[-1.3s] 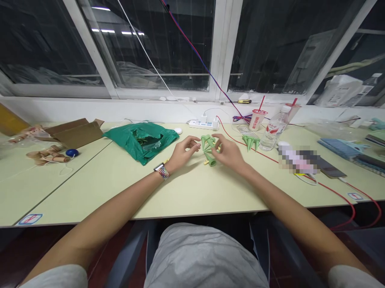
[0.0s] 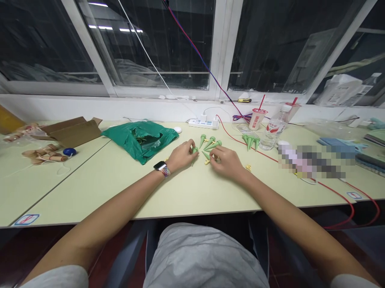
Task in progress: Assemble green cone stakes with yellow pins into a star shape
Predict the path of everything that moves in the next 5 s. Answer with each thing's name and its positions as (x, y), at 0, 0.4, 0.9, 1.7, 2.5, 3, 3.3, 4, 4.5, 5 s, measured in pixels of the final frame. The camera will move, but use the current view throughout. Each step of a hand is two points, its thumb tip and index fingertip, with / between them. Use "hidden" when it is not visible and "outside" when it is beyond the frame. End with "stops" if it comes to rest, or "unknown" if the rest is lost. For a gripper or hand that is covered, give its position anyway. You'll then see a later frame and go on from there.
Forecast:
green cone stake: (195, 150) (197, 147) (198, 148) (195, 146) (171, 137) (176, 140) (178, 139) (184, 144) stops
yellow pin: hidden hidden hidden hidden hidden hidden (178, 166) (188, 143) stops
left hand: (197, 153)/(197, 148) (194, 151)/(200, 144) (196, 151)/(203, 148) (194, 149)/(198, 142) (172, 132)/(170, 131) (178, 135)/(178, 131) (178, 135)/(178, 130) (184, 141)/(188, 135) (188, 144)/(191, 137) (188, 143)/(189, 136)
right hand: (213, 157)/(211, 159) (213, 164)/(209, 158) (215, 162)/(211, 158) (215, 157)/(213, 152) (172, 167)/(172, 168) (175, 171)/(175, 173) (184, 168)/(178, 167) (191, 145)/(187, 144) (195, 142)/(192, 141) (194, 143)/(192, 143)

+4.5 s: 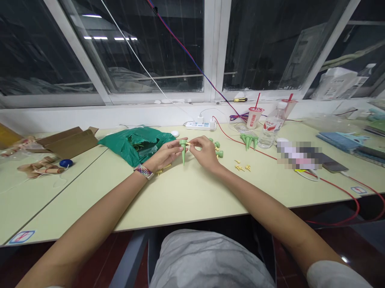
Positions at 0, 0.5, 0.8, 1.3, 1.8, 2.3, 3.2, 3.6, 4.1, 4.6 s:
yellow pin: hidden hidden hidden hidden hidden hidden hidden hidden (212, 145) (194, 150)
left hand: (185, 148)/(188, 140) (185, 147)/(186, 139) (185, 147)/(184, 141) (185, 148)/(180, 141) (186, 150)/(182, 143) (185, 151)/(181, 145) (186, 149)/(186, 141) (184, 144)/(181, 140) (187, 147)/(184, 142) (193, 153)/(191, 147)
right hand: (192, 146)/(190, 145) (191, 146)/(189, 146) (190, 147)/(189, 145) (186, 145)/(190, 146) (185, 148)/(190, 147) (184, 149)/(189, 149) (192, 145)/(194, 147) (241, 160)/(242, 160) (213, 147)/(213, 147) (196, 151)/(196, 153)

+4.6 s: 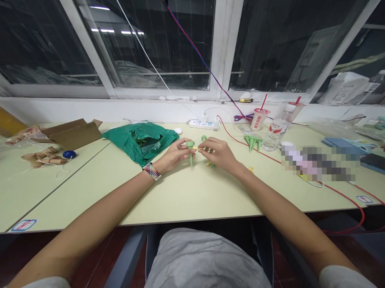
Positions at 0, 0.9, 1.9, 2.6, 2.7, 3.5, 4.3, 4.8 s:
green cone stake: (191, 152) (193, 154) (194, 156) (194, 156) (194, 156) (196, 153) (196, 162) (192, 158)
left hand: (196, 152)/(193, 145) (198, 153)/(196, 147) (199, 155)/(199, 149) (200, 155)/(200, 149) (199, 155)/(200, 149) (199, 155)/(203, 151) (193, 159)/(200, 160) (199, 160)/(196, 159)
right hand: (199, 150)/(198, 151) (202, 148)/(206, 158) (200, 153)/(204, 159) (199, 154)/(204, 160) (199, 155)/(203, 158) (198, 158)/(203, 162) (216, 137)/(220, 149) (215, 138)/(222, 149)

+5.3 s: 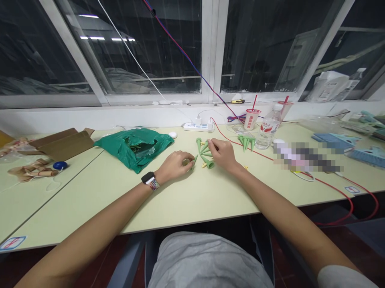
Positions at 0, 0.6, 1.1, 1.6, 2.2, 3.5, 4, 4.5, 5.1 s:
green cone stake: hidden hidden hidden hidden hidden (156, 143) (159, 145) (160, 146) (170, 146)
yellow pin: hidden hidden hidden hidden hidden hidden (169, 175) (165, 181) (186, 152)
left hand: (193, 162)/(195, 162) (196, 164)/(198, 161) (197, 165)/(198, 162) (197, 165)/(197, 161) (198, 167)/(198, 161) (155, 132)/(158, 130) (157, 135)/(158, 136) (159, 136)/(161, 136) (168, 137)/(173, 137)
right hand: (210, 141)/(217, 151) (209, 142)/(216, 152) (209, 141)/(216, 152) (230, 136)/(232, 135) (245, 143)/(247, 137) (171, 161)/(165, 158) (173, 173)/(169, 175) (168, 179)/(167, 182) (183, 152)/(184, 151)

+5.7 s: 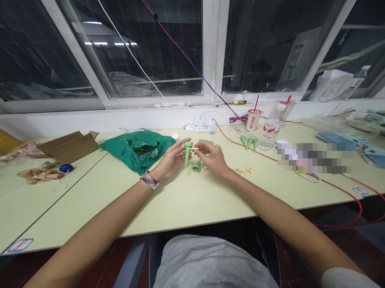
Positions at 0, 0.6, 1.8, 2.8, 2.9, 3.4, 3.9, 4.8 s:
green cone stake: (188, 152) (191, 154) (192, 155) (171, 144) (172, 145) (179, 148) (188, 154) (189, 156)
yellow pin: (194, 149) (194, 150) (194, 154) (175, 139) (175, 142) (183, 145) (192, 150) (193, 154)
yellow pin: hidden hidden hidden (230, 159) (237, 163) (220, 146) (198, 146) (196, 152)
left hand: (188, 145)/(191, 140) (192, 148)/(194, 143) (193, 154)/(193, 145) (174, 139)/(167, 139) (177, 140)/(171, 139) (184, 144)/(180, 139) (192, 150)/(189, 143) (195, 152)/(192, 146)
right hand: (195, 151)/(195, 149) (197, 150)/(195, 151) (192, 154)/(197, 154) (229, 161)/(227, 161) (239, 165)/(237, 164) (222, 148)/(219, 150) (200, 145)/(197, 145) (198, 152)/(198, 159)

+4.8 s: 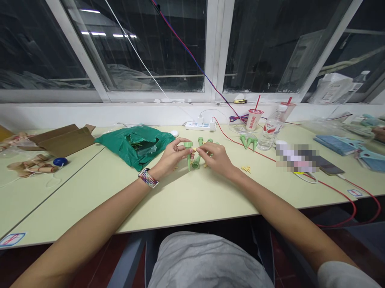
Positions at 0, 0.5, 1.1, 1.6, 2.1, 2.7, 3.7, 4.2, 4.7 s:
green cone stake: (188, 154) (191, 155) (191, 154) (191, 154) (191, 154) (192, 148) (197, 145) (187, 140) (190, 156)
left hand: (195, 150)/(191, 143) (197, 152)/(193, 146) (197, 152)/(193, 144) (197, 152)/(193, 144) (197, 152)/(193, 144) (195, 152)/(197, 141) (199, 149)/(198, 149) (188, 148)/(186, 144) (188, 157)/(186, 157)
right hand: (197, 149)/(197, 156) (199, 151)/(202, 160) (202, 145)/(202, 151) (199, 153)/(201, 152) (198, 151)/(201, 159) (195, 153)/(200, 163) (200, 155)/(200, 155) (209, 147)/(204, 143) (219, 140)/(215, 137)

